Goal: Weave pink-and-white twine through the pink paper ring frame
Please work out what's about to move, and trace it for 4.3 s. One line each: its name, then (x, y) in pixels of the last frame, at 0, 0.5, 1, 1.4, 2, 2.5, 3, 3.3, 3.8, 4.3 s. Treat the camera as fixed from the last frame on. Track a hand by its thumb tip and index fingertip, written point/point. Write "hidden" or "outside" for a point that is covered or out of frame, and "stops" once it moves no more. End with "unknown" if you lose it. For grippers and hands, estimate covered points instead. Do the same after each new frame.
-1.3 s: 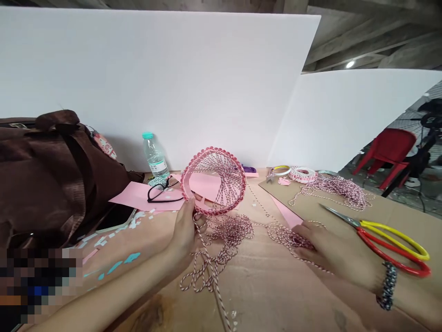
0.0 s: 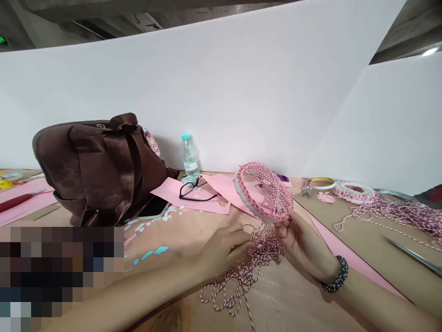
pink-and-white twine: (250, 257) (251, 256) (257, 253) (253, 263) (253, 262) (256, 264) (243, 272) (254, 247) stops
left hand: (251, 244)/(255, 246) (248, 241)/(242, 243) (257, 290)/(246, 289) (254, 252)/(255, 255) (254, 242)/(253, 237) (260, 261)/(252, 254) (269, 267)/(260, 265) (255, 221)/(249, 220) (258, 224)/(262, 223) (256, 218)/(251, 219)
right hand: (286, 209)/(283, 217) (288, 208)/(289, 213) (285, 211)/(290, 219) (286, 212)/(290, 222) (287, 215)/(291, 222) (287, 215)/(293, 223) (281, 208)/(286, 218) stops

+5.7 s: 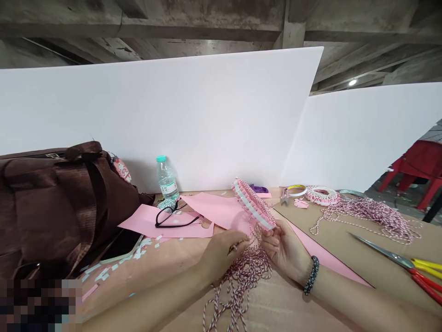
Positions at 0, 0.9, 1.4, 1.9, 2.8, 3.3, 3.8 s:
pink-and-white twine: (244, 274) (247, 254) (247, 282) (246, 275) (253, 271) (240, 312) (248, 278)
left hand: (245, 244)/(245, 243) (266, 318)/(251, 311) (255, 271)/(254, 271) (246, 248)/(251, 250) (260, 288)/(249, 284) (264, 294)/(254, 293) (252, 263)/(254, 262)

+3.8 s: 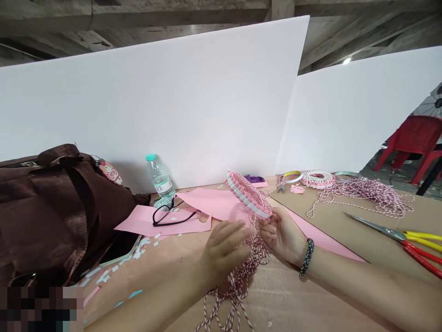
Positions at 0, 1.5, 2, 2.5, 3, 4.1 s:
pink-and-white twine: (244, 267) (242, 263) (242, 264) (242, 267) (240, 276) (240, 288)
left hand: (247, 253)/(250, 251) (242, 239)/(244, 233) (247, 242)/(244, 235) (245, 250)/(240, 254) (242, 252)/(244, 257) (254, 273)/(250, 273)

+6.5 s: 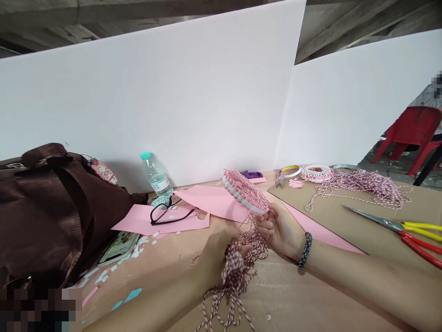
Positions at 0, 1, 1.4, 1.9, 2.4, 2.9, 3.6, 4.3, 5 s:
pink-and-white twine: (239, 265) (237, 286) (239, 260) (240, 258) (237, 259) (234, 260) (235, 261) (242, 248) (239, 269)
left hand: (248, 245)/(242, 243) (252, 260)/(250, 265) (245, 240)/(246, 239) (237, 230)/(241, 225) unknown

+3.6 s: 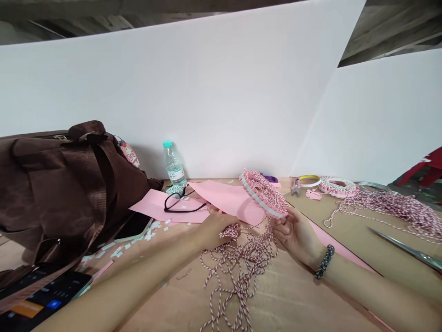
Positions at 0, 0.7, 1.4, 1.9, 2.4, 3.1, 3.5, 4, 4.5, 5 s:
pink-and-white twine: (243, 259) (254, 248) (250, 268) (256, 275) (253, 274) (246, 264) (251, 273) (249, 267) (246, 263) (246, 263)
left hand: (230, 234)/(234, 234) (260, 263)/(254, 216) (263, 232)/(260, 225) (255, 258)/(252, 264) (257, 255)/(257, 263) (248, 226)/(243, 231) (255, 254)/(256, 258) (254, 236)/(261, 237) (253, 231)/(252, 228) (251, 231)/(246, 233)

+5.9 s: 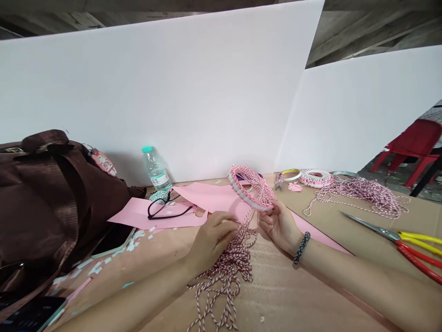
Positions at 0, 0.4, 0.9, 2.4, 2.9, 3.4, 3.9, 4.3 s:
pink paper ring frame: (252, 188) (253, 187) (249, 189) (224, 185) stops
pink-and-white twine: (231, 263) (230, 262) (229, 264) (223, 266) stops
left hand: (236, 231)/(242, 234) (237, 233)/(235, 237) (236, 229)/(238, 225) (208, 204)/(210, 204) stops
right hand: (267, 200)/(270, 207) (268, 199)/(270, 208) (265, 201)/(268, 210) (252, 250)/(247, 260) (246, 241)/(245, 249) (245, 234)/(245, 224) (250, 260)/(247, 270) (247, 230)/(245, 235)

